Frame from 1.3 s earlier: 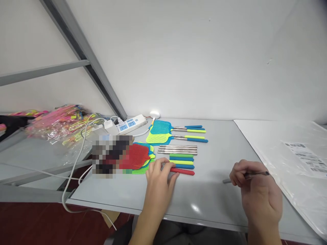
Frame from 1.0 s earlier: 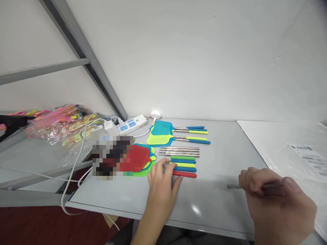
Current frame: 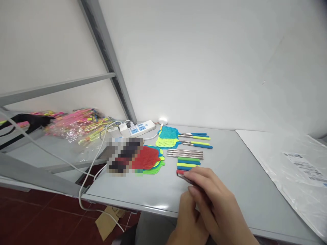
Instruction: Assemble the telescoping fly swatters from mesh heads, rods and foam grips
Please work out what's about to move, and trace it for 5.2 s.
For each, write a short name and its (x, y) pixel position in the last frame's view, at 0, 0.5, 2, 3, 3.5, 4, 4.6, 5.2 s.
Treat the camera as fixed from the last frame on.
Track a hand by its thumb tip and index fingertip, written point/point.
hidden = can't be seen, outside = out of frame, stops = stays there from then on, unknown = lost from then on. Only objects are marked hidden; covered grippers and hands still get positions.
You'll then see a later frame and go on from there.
telescoping metal rod: (190, 182) (181, 150) (181, 154) hidden hidden hidden hidden hidden
yellow mesh swatter head: (167, 143) (167, 143) (167, 143) (167, 143) (167, 143) (167, 143) (167, 143) (179, 133)
telescoping metal rod: (187, 144) (187, 144) (187, 144) (187, 144) (187, 144) (187, 144) (185, 143) (203, 140)
left hand: (206, 198)/(209, 197) (197, 178)/(199, 168) (195, 181)/(196, 168) (206, 174)/(194, 153) (201, 172)/(193, 154) (202, 172)/(191, 155) (198, 167)/(194, 154) (168, 154)/(161, 145)
right hand: (196, 190)/(185, 177) (188, 148)/(184, 149) (189, 152)/(183, 151) (212, 147)/(201, 147) (213, 149)/(202, 144) unknown

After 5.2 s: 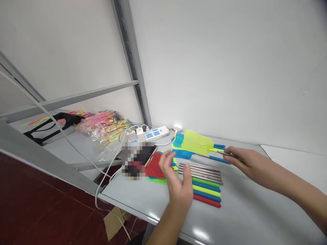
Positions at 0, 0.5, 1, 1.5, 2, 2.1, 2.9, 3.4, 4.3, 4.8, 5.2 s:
yellow mesh swatter head: (197, 143) (236, 204) outside outside (184, 237) (182, 244) (159, 165) stops
telescoping metal rod: (224, 153) (227, 174) (233, 208) outside outside outside (181, 174) (215, 156) outside hidden hidden
yellow foam grip: hidden hidden hidden outside (256, 207) (241, 192) (198, 150) (196, 185) outside outside outside
left hand: (186, 165)/(178, 154) (218, 206)/(206, 183) outside/(174, 239) (183, 240)/(191, 240) (174, 240)/(183, 220) outside/(181, 231) (164, 191)/(164, 174) (187, 199)/(184, 175) outside unknown
right hand: (224, 158)/(226, 164) (272, 236)/(262, 240) outside outside outside outside (178, 164)/(168, 163) (200, 156)/(193, 171) outside unknown

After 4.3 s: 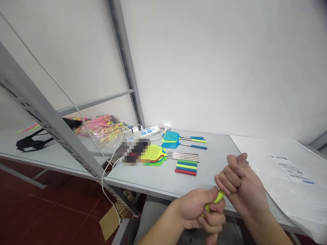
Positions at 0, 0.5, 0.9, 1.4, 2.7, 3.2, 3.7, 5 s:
telescoping metal rod: (234, 176) (246, 185) (249, 179) (300, 196) (227, 168) (220, 168) (216, 171) (198, 172)
yellow foam grip: (215, 201) (219, 200) (223, 199) (181, 175) (185, 174) stops
left hand: (219, 186)/(212, 209) (233, 197)/(218, 215) (236, 198)/(232, 206) (176, 169)/(180, 172) (179, 174)/(180, 167) (181, 174)/(176, 164) (181, 178)/(175, 159) (186, 174)/(176, 156)
right hand: (245, 154)/(238, 176) (258, 158)/(251, 185) (262, 153)/(257, 179) outside (232, 161)/(224, 167) (214, 162)/(212, 169) (216, 178)/(219, 169) (199, 182)/(201, 172)

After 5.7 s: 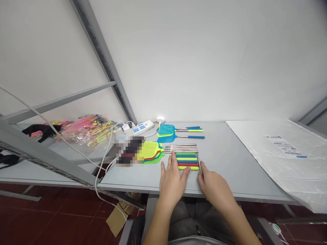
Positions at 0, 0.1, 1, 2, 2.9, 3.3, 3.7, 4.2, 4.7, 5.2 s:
telescoping metal rod: (199, 164) (200, 164) (184, 143) (178, 144) hidden hidden hidden hidden hidden hidden
blue mesh swatter head: (167, 138) (167, 138) (167, 138) (167, 138) (167, 138) (167, 134) (168, 143) (172, 172) (175, 178) (157, 168)
telescoping metal rod: (183, 137) (183, 137) (183, 137) (183, 137) (184, 135) (187, 133) (190, 139) (201, 165) (201, 177) (206, 150)
blue foam grip: (197, 137) (197, 137) (197, 137) hidden hidden hidden (204, 138) (238, 163) (247, 178) (214, 158)
left hand: (187, 168)/(174, 150) (187, 167)/(174, 150) (167, 157)/(171, 154) (170, 158)/(171, 167) (169, 158)/(170, 165) (170, 158)/(170, 165) (142, 154)/(156, 151) (158, 165)/(159, 155) (171, 177)/(172, 177) (148, 161)/(150, 157)
right hand: (201, 173)/(201, 163) (201, 172)/(201, 162) (191, 144)/(191, 147) (183, 138)/(181, 143) (190, 133)/(190, 137) (194, 131)/(193, 134) (197, 139)/(194, 139) (198, 170)/(192, 171) (200, 179)/(198, 186) (207, 152)/(207, 153)

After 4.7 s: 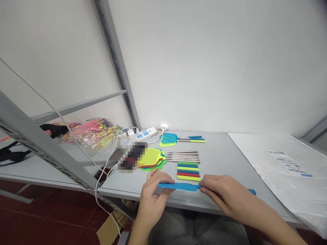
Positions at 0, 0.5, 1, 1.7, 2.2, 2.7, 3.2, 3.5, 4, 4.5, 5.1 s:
blue mesh swatter head: (178, 186) (159, 175) (155, 174) (149, 158) stops
telescoping metal rod: (203, 187) (209, 160) (180, 177) hidden hidden (231, 158) (269, 154) (251, 147) (246, 134) (229, 140) (225, 142)
blue foam grip: (250, 191) (218, 169) (196, 153) (180, 145) (188, 157) (207, 184) (240, 160) (232, 157) (194, 198) (193, 183) (191, 180)
left hand: (174, 185)/(175, 185) (152, 167)/(154, 163) (149, 170)/(153, 165) (137, 168)/(141, 170) (150, 167)/(156, 169) (213, 183)/(212, 202) (245, 163)/(238, 168) (241, 161)/(229, 172) (200, 190)/(188, 206) (195, 186)/(197, 186) (186, 180)/(187, 179)
right hand: (203, 189)/(201, 197) (210, 162)/(210, 163) (177, 167)/(166, 167) (164, 155)/(158, 157) (163, 154)/(162, 164) (235, 140)/(226, 163) (282, 132)/(267, 146) (253, 129)/(251, 143) (264, 112)/(269, 122) (232, 123)/(229, 133) (216, 137)/(216, 141)

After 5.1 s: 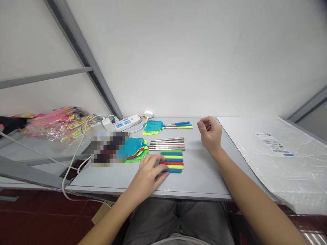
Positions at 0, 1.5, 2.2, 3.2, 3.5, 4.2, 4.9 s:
telescoping metal rod: (208, 127) (204, 128) (194, 130) (165, 139) (166, 141) stops
assembled blue fly swatter: (170, 125) (170, 125) (170, 125) (170, 125) (170, 125) (168, 128) (180, 112)
left hand: (166, 171)/(168, 170) (148, 159)/(148, 155) (150, 159)/(151, 155) (159, 169)/(163, 164) (161, 170)/(165, 163) (174, 179)/(172, 162) (184, 172)/(179, 150)
right hand: (199, 122)/(200, 127) (200, 127)/(197, 125) (188, 127)/(189, 131) (162, 138)/(158, 140) (161, 138)/(159, 142) (166, 129)/(167, 129) (178, 114)/(178, 113)

